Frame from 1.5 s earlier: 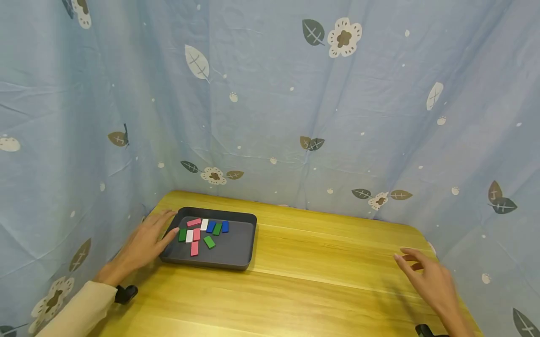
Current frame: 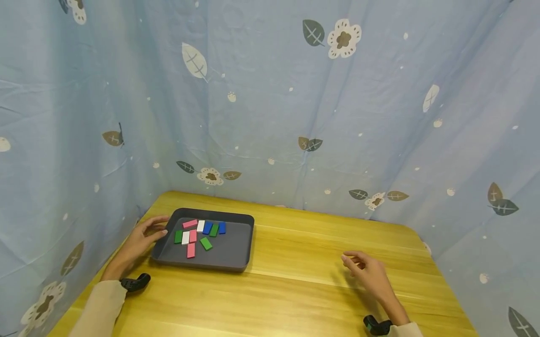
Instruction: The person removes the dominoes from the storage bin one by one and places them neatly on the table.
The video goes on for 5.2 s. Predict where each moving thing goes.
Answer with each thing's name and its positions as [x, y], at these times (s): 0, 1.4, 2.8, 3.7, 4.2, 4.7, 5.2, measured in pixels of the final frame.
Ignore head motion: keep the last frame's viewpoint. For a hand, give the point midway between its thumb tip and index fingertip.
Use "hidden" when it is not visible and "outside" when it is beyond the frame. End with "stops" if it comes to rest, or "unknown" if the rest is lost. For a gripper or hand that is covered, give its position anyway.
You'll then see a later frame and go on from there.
left hand: [163, 224] [164, 236] stops
right hand: [340, 255] [295, 239] [227, 238] [215, 246] [209, 244] stops

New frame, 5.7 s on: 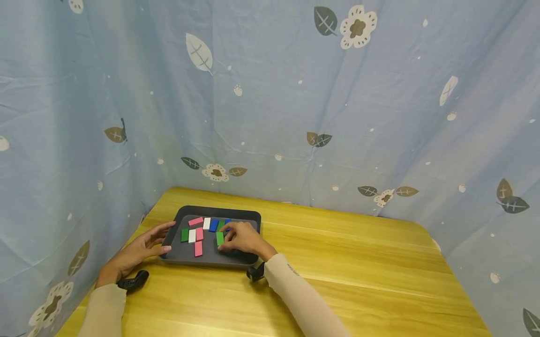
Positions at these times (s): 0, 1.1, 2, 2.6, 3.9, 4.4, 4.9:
light green domino: [220, 239] [255, 224] [292, 224] [300, 226] stops
right hand: [216, 240] [251, 227] [288, 224] [296, 227] [297, 229] [284, 215] [262, 214]

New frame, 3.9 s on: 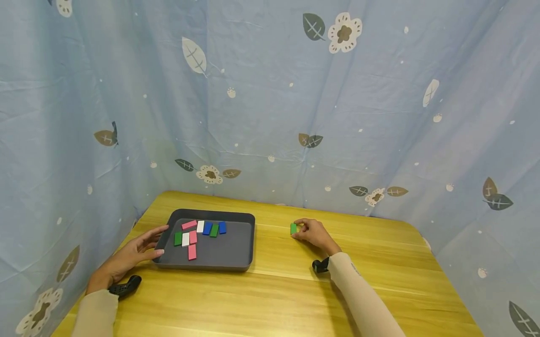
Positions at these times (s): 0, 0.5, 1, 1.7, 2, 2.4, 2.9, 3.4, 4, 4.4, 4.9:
right hand: [290, 230] [277, 215] [255, 214] [228, 221] [223, 223] [222, 227] [217, 229] stops

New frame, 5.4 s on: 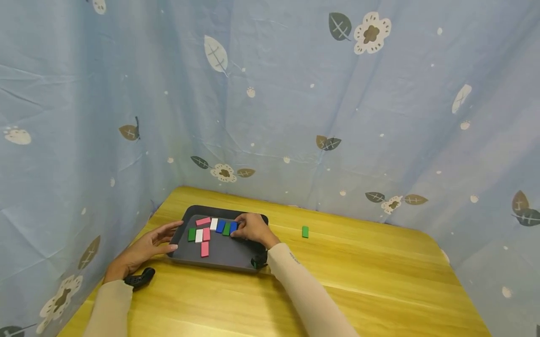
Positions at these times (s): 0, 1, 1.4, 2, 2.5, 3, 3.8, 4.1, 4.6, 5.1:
blue domino: [234, 227] [259, 220] [277, 222] [301, 227] [315, 232] [322, 234] stops
right hand: [229, 229] [255, 221] [273, 223] [298, 229] [311, 233] [318, 234] [317, 235] [317, 234] [317, 226] [300, 220]

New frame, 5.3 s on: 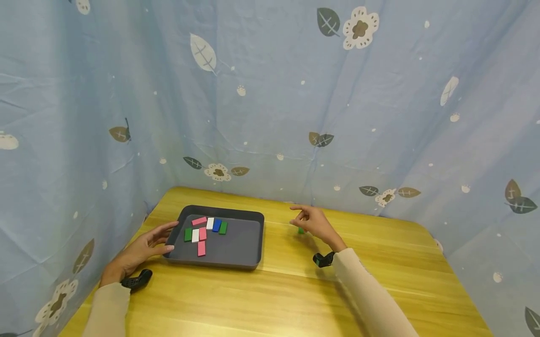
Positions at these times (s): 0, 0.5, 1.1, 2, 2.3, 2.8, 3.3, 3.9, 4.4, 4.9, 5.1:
right hand: [287, 215] [263, 214] [239, 216] [223, 219] [217, 219] [217, 225] [216, 228] [215, 227] [220, 229] [222, 225] [226, 221]

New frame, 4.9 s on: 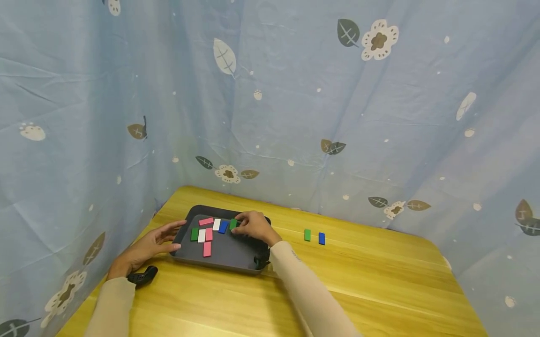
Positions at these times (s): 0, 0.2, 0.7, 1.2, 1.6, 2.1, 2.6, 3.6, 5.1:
dark green domino: [233, 225] [237, 221] [256, 220] [283, 221] [302, 226] [326, 234] [337, 240] [338, 240] hidden
right hand: [230, 226] [234, 223] [253, 220] [278, 222] [299, 227] [322, 236] [334, 241] [335, 241] [318, 231]

